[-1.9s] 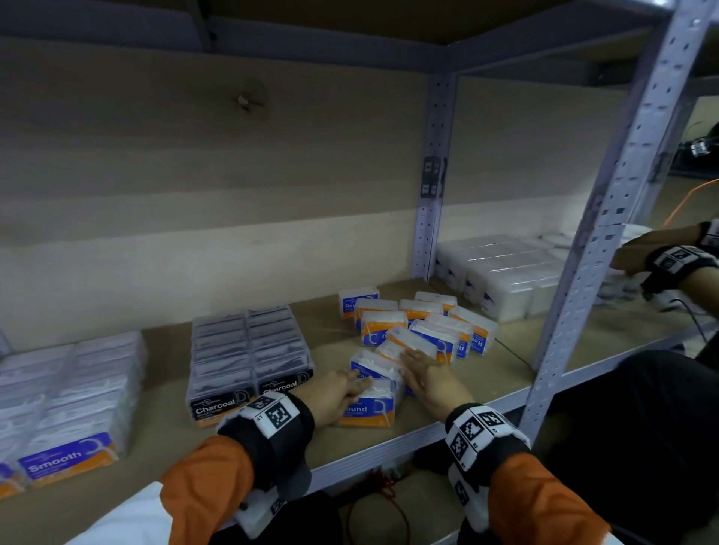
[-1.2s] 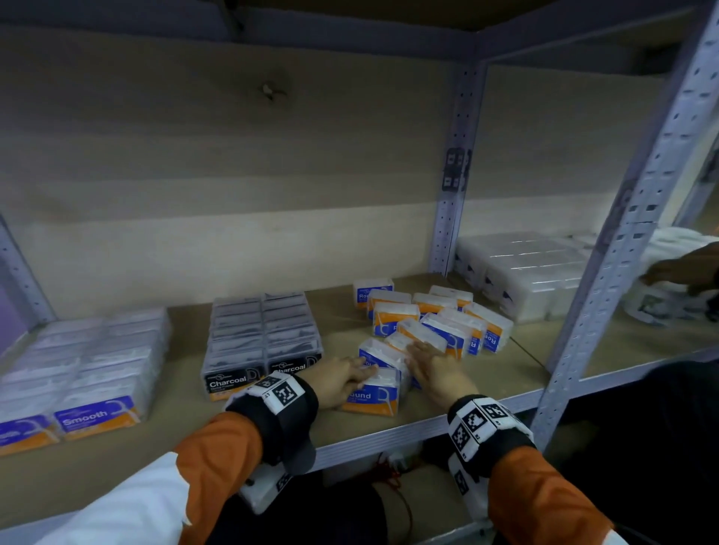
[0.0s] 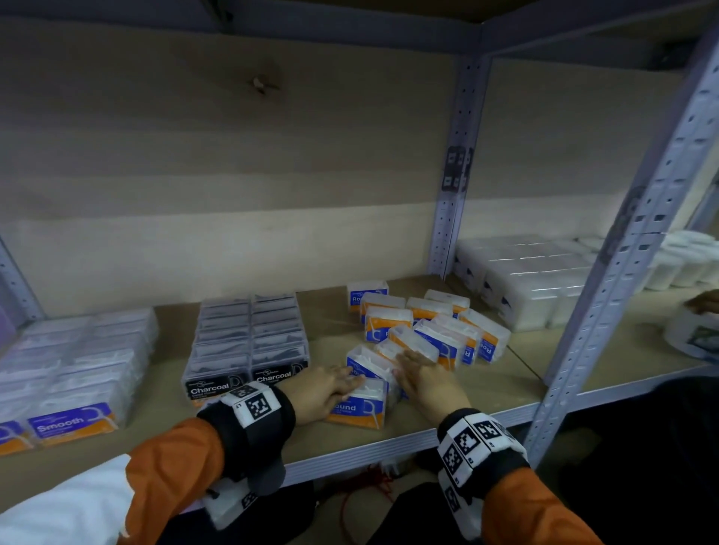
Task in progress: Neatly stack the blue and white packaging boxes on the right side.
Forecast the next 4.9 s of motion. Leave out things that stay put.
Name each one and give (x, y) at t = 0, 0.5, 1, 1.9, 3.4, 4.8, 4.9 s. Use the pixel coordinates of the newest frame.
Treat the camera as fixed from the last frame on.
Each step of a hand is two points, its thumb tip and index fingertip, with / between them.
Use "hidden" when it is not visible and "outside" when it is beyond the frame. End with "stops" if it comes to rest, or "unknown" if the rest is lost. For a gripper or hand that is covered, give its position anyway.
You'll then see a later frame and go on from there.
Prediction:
blue, white and orange box: (367, 293) (367, 293) (379, 288) (369, 301) (345, 308) stops
blue, white and orange box: (447, 300) (447, 300) (447, 300) (431, 295) (396, 280) (397, 288) (392, 288)
left hand: (346, 390)/(368, 369) (356, 390)/(367, 380) (371, 291)/(364, 299) (369, 290)/(360, 280) (344, 291)/(344, 284) stops
right hand: (393, 367)/(393, 348) (398, 363)/(395, 351) (441, 300)/(438, 292) (446, 283)/(443, 273) (397, 278)/(390, 269) (414, 274)/(416, 275) (408, 274)/(409, 276)

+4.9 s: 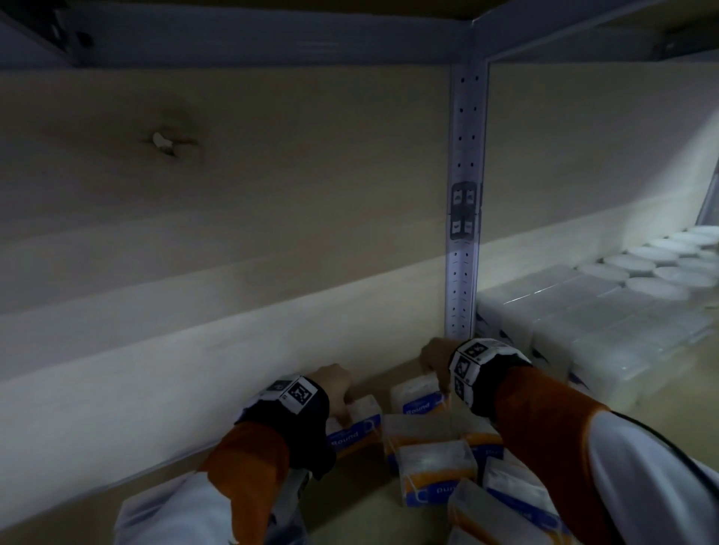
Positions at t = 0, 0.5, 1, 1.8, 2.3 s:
blue, white and orange box: (418, 397) (401, 397) (401, 398) (402, 395) hidden
left hand: (349, 419)/(342, 400) (350, 420)/(345, 399) (350, 419)/(344, 399) (370, 406)/(361, 403) (438, 428)/(440, 409)
right hand: (433, 366)/(431, 363) (415, 370)/(413, 365) (416, 370)/(414, 365) (463, 398)/(449, 383) (486, 426)/(470, 398)

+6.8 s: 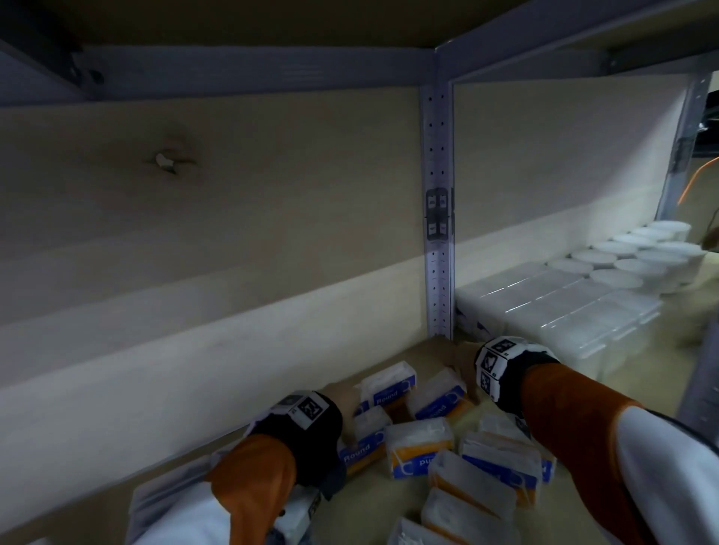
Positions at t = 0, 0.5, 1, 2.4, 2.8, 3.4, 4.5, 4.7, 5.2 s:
blue, white and orange box: hidden hidden (416, 400) (400, 402) (402, 401) (414, 397) stops
blue, white and orange box: (419, 447) (419, 447) (419, 447) (419, 447) (419, 447) (415, 442) (406, 450) (406, 450) (411, 429)

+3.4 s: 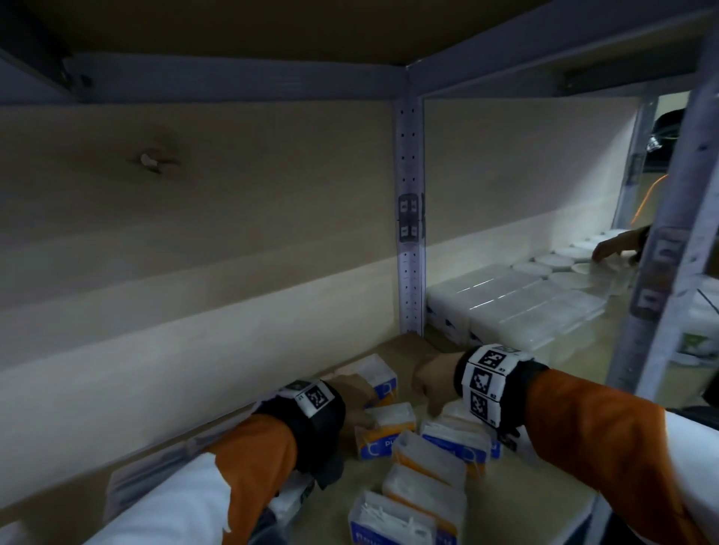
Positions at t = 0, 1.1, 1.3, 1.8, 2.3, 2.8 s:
blue, white and orange box: (385, 429) (377, 437) (376, 436) (381, 417) (366, 422) (348, 436)
left hand: (378, 421)/(375, 398) (388, 432)/(377, 409) (388, 432)/(376, 410) (370, 421)/(367, 398) (352, 420)/(353, 381) (338, 445)/(326, 412)
right hand: (424, 408)/(413, 388) (460, 437)/(454, 416) (461, 436)/(453, 416) (460, 435)/(448, 413) stops

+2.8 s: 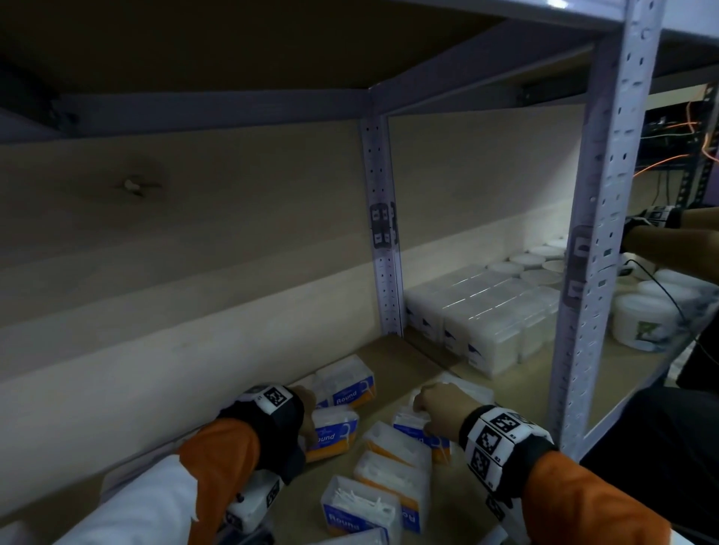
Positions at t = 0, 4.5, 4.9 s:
blue, white and orange box: (422, 432) (360, 402) (367, 390)
left hand: (316, 438)/(306, 409) (302, 420)/(307, 401) (342, 418)/(344, 400)
right hand: (426, 423)/(419, 403) (372, 386)/(351, 374) (397, 381)/(386, 369)

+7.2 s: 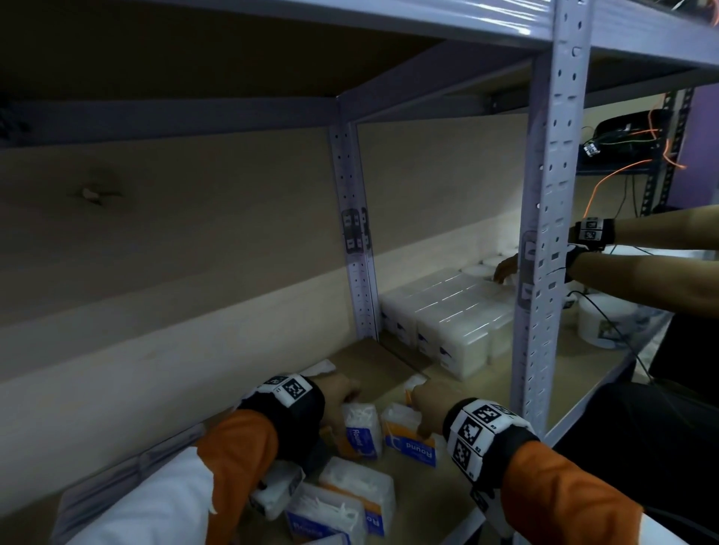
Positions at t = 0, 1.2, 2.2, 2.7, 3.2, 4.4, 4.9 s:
blue, white and orange box: (358, 430) (324, 452) (328, 448) (328, 447) (329, 446) (295, 453) (296, 453)
blue, white and orange box: (410, 436) (408, 438) (399, 434) (395, 430) (402, 439) (326, 424) (326, 425)
left hand: (343, 436)/(349, 402) (306, 463)/(304, 438) (311, 445)/(305, 418) unknown
right hand: (420, 429)/(417, 395) (417, 430)/(414, 392) (392, 417)/(398, 400) (408, 433)/(408, 399) (422, 449)/(424, 410) (347, 412)/(325, 395) (340, 414)/(322, 403)

